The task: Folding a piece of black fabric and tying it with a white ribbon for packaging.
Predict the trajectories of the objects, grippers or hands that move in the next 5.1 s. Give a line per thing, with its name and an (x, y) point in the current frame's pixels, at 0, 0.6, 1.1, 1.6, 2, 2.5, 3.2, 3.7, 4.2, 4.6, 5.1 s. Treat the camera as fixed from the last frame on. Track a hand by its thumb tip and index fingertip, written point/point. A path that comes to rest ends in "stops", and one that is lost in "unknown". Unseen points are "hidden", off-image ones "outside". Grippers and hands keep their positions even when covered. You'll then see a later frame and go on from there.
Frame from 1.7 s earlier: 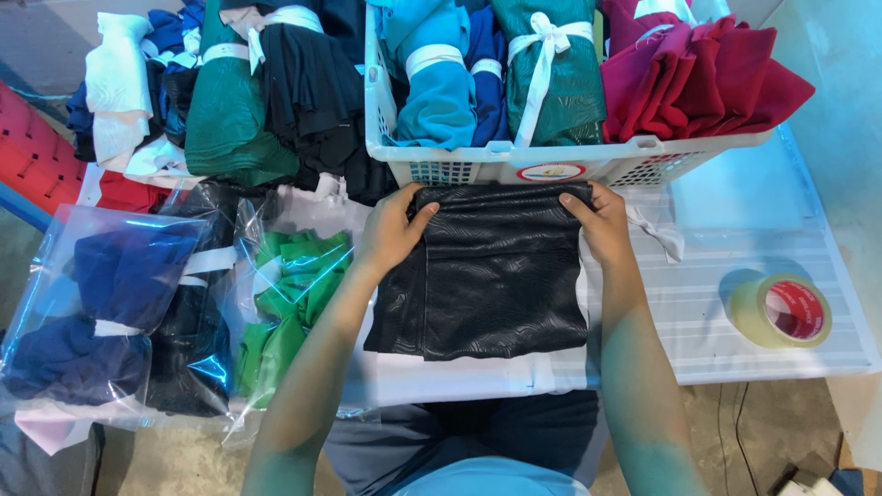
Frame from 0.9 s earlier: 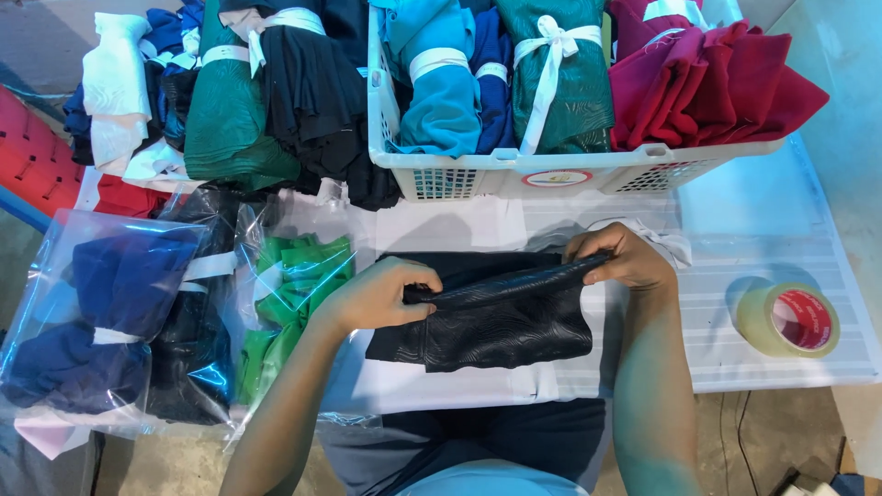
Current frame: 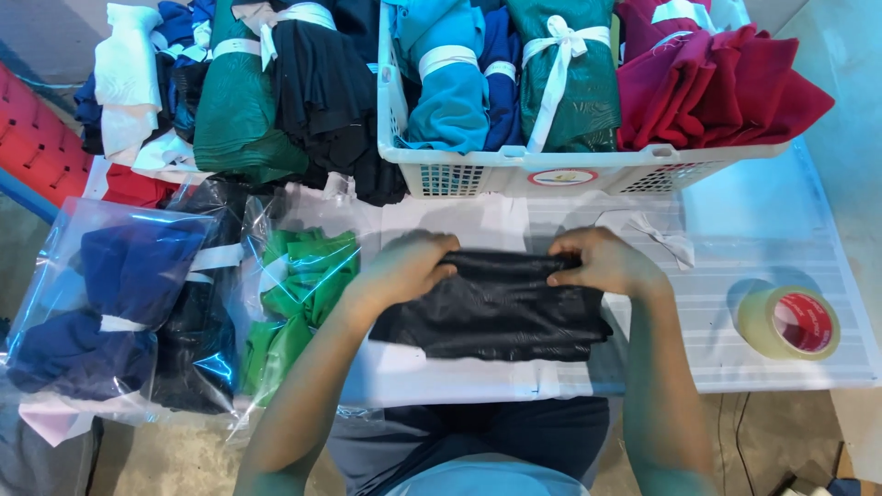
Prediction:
black patterned fabric: (496, 303) (497, 258) (493, 255) (492, 261) (493, 264) (493, 255) (495, 273) (491, 274) (491, 267) (490, 257) (502, 278)
left hand: (453, 267)/(459, 254) (438, 227)/(441, 208) (431, 227)/(427, 206) (423, 243)/(425, 223) (442, 242)/(440, 202) (431, 240)/(441, 225) (494, 269)/(492, 241) (499, 305)/(498, 244) (506, 275)/(491, 251) (475, 230)/(490, 235) (495, 268)/(486, 222)
right hand: (551, 284)/(546, 260) (559, 237)/(566, 225) (561, 222)/(567, 202) (579, 228)/(584, 216) (553, 234)/(565, 213) (559, 238)/(556, 220) (527, 244)/(529, 228) (498, 258)/(508, 240) (502, 242)/(512, 233) (570, 229)/(552, 229) (509, 245)/(537, 212)

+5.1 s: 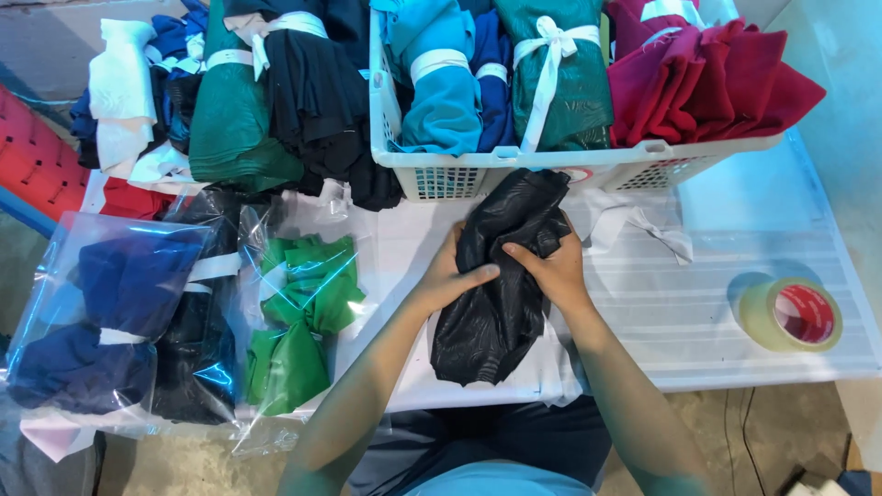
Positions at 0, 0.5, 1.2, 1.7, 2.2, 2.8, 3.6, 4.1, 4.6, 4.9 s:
black patterned fabric: (499, 276) (491, 283) (467, 287) (440, 279) (440, 277) (506, 280) (506, 286) stops
white ribbon: (639, 225) (639, 225) (639, 225) (629, 230) (582, 264) (553, 258) (553, 258) (455, 248) (450, 255) (454, 259)
left hand: (491, 266)/(481, 220) (484, 276)/(482, 236) (472, 271)/(491, 257) (425, 265)/(463, 263) (433, 278)/(468, 263) (535, 223)/(498, 214) (503, 229)/(491, 200) (446, 256)/(444, 250) (441, 265)/(444, 242) (447, 262)/(448, 261)
right hand: (505, 242)/(532, 208) (523, 231)/(516, 246) (523, 243)/(514, 227) (513, 251)/(508, 252) (495, 237)/(495, 236) (536, 214)/(534, 202) (532, 243)/(556, 218) (524, 233)/(556, 191) (551, 225)/(548, 212) (567, 267)/(570, 264)

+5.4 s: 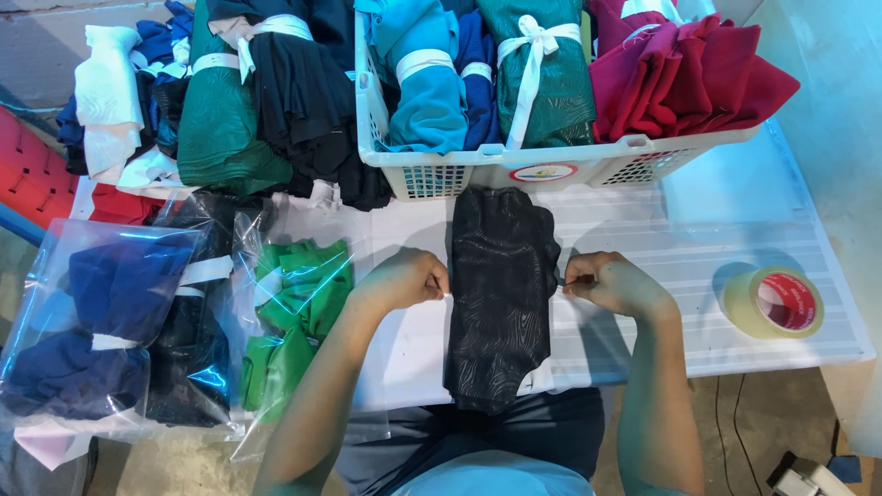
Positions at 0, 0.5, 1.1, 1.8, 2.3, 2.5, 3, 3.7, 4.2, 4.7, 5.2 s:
black patterned fabric: (500, 298) (500, 295) (492, 294) (478, 291) stops
white ribbon: (446, 295) (463, 262) (481, 256) (496, 233) (491, 232) (480, 232) (479, 242) (471, 258) (471, 251) (481, 246) (481, 246)
left hand: (439, 298)/(446, 299) (476, 258)/(463, 275) (472, 247)/(479, 248) (461, 246)/(470, 225) (489, 250)/(494, 223) (491, 254)/(491, 238) (472, 224)/(483, 234) (474, 243)/(450, 237) (476, 265)/(453, 247) (476, 231)/(474, 248) (482, 232)/(466, 251)
right hand: (571, 291)/(568, 291) (543, 260)/(541, 250) (493, 252)/(491, 247) (494, 227)/(496, 226) (486, 224)/(486, 225) (479, 229)/(482, 224) (493, 231)/(497, 226) (499, 235)/(480, 246) (494, 225)/(486, 216) (486, 215)/(473, 206) (485, 231)/(480, 219)

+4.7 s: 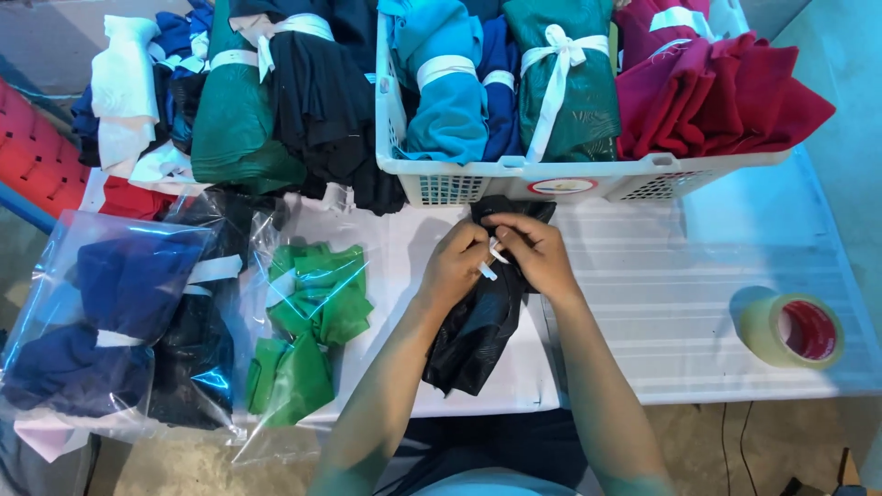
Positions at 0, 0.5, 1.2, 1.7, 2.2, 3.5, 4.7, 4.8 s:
black patterned fabric: (484, 299) (487, 300) (487, 301) (482, 292) (470, 285) (471, 287) (493, 287) (573, 274)
white ribbon: (493, 256) (494, 257) (497, 254) (489, 249) (476, 259) (471, 258) (508, 243) (543, 248)
left hand: (489, 240)/(486, 257) (495, 242)/(478, 261) (499, 248)/(482, 259) (455, 207)/(454, 244) (448, 213)/(434, 251) (441, 190)/(436, 231) (427, 191)/(466, 200) (465, 211)/(475, 198)
right hand: (501, 225)/(487, 215) (498, 241)/(494, 228) (496, 237)/(503, 250) (507, 232)/(524, 253) (500, 254)/(513, 276) (487, 257)/(499, 281) (515, 222)/(523, 225) (519, 222)/(523, 224)

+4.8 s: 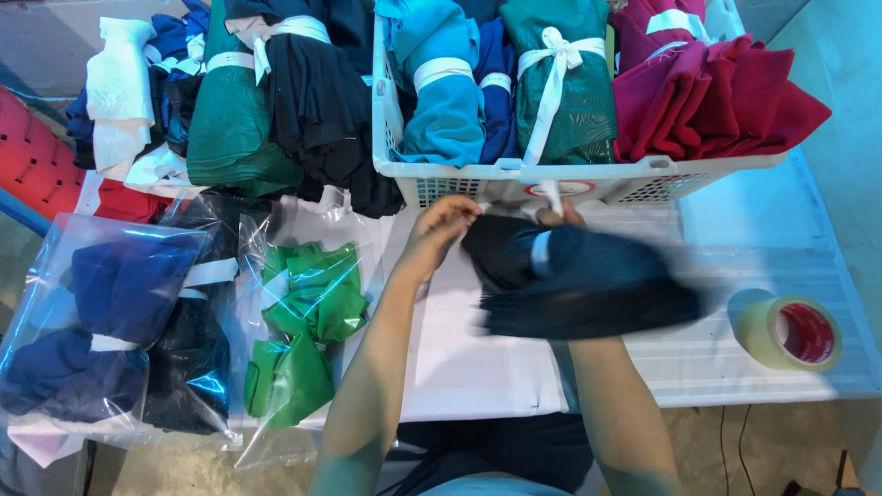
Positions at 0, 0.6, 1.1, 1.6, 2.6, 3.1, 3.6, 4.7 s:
black patterned fabric: (572, 278) (540, 254) (520, 253) (510, 253) (506, 261) (486, 270) (489, 268) (495, 269)
white ribbon: (542, 252) (530, 235) (507, 235) (492, 229) (495, 243) (488, 237) (488, 236) (504, 243)
left hand: (464, 215)/(474, 202) (520, 246)/(517, 234) (506, 233)/(488, 221) (496, 232)/(482, 217) (492, 242)/(486, 225) (487, 241)/(480, 218) (490, 241)/(481, 216) (499, 235)/(495, 221)
right hand: (518, 225)/(522, 228) (538, 233)/(525, 230) (545, 230)/(521, 221) (501, 235)/(521, 209) (579, 219)/(628, 212) (503, 238)/(499, 237) (500, 238)/(497, 235) (510, 227)/(511, 235)

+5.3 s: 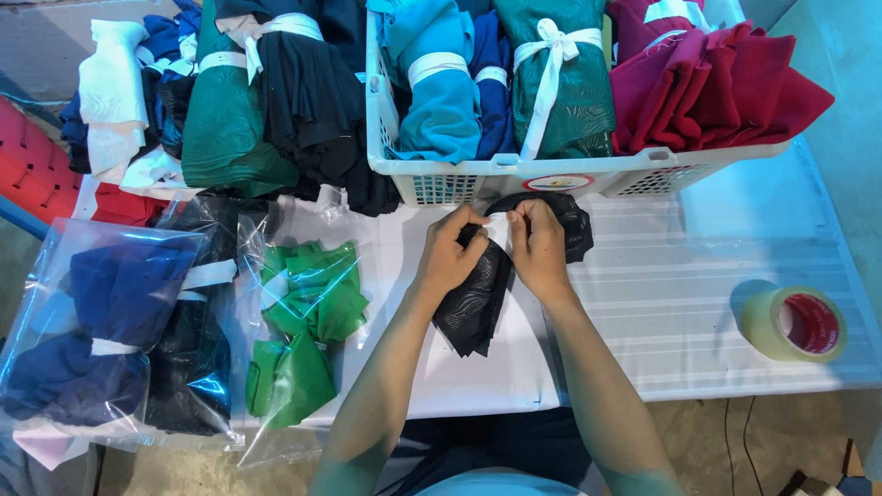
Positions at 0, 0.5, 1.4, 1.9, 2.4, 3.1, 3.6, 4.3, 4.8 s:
black patterned fabric: (496, 265) (488, 266) (482, 262) (475, 259) (481, 261) (478, 248) (481, 282) stops
white ribbon: (499, 230) (490, 233) (482, 233) (471, 226) (482, 232) (461, 260) (493, 265) (504, 266) (504, 262)
left hand: (481, 225)/(489, 220) (486, 228)/(471, 216) (482, 245)/(472, 212) (473, 239)/(466, 211) (479, 246)/(472, 214) (477, 259)/(484, 235) (484, 262)/(472, 253) (473, 255)/(474, 256) (499, 240)/(501, 260)
right hand: (517, 208)/(516, 219) (519, 209)/(511, 220) (511, 214)/(512, 221) (486, 235)/(496, 241) (505, 220)/(515, 230) (485, 279)/(510, 236) (507, 214)/(495, 201) (537, 281)/(547, 283) (530, 257)/(533, 268)

